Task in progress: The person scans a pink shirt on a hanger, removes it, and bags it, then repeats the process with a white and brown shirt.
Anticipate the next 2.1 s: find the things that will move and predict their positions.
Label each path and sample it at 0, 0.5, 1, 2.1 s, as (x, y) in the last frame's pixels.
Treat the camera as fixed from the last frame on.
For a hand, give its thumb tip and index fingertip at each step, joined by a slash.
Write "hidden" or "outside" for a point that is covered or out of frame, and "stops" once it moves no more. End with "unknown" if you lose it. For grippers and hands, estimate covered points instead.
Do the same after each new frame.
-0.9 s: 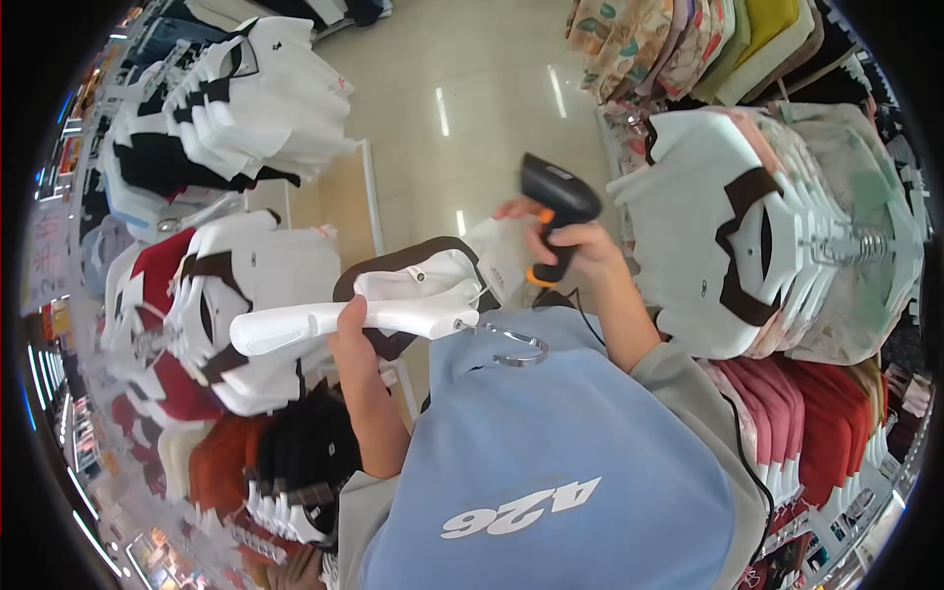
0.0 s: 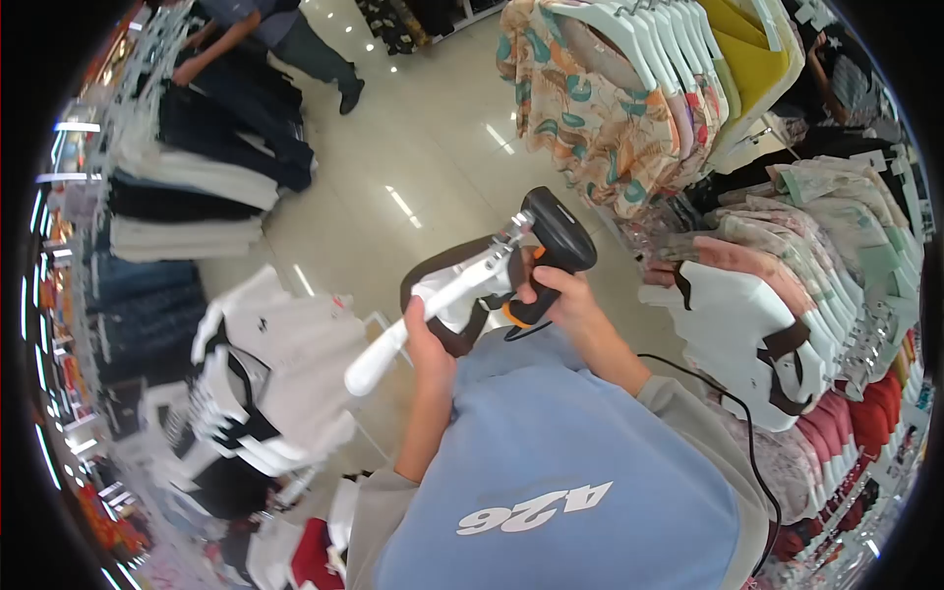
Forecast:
white shirt with brown collar on a white hanger: (457, 292) (517, 169) (543, 256) (569, 583)
black and orange barcode scanner: (553, 251) (630, 172) (601, 385) outside
left hand: (408, 298)/(427, 279) (474, 161)/(486, 171) (518, 183)/(560, 158) (603, 569)/(612, 571)
right hand: (538, 276)/(516, 241) (635, 209)/(596, 151) (575, 421)/(610, 368) outside

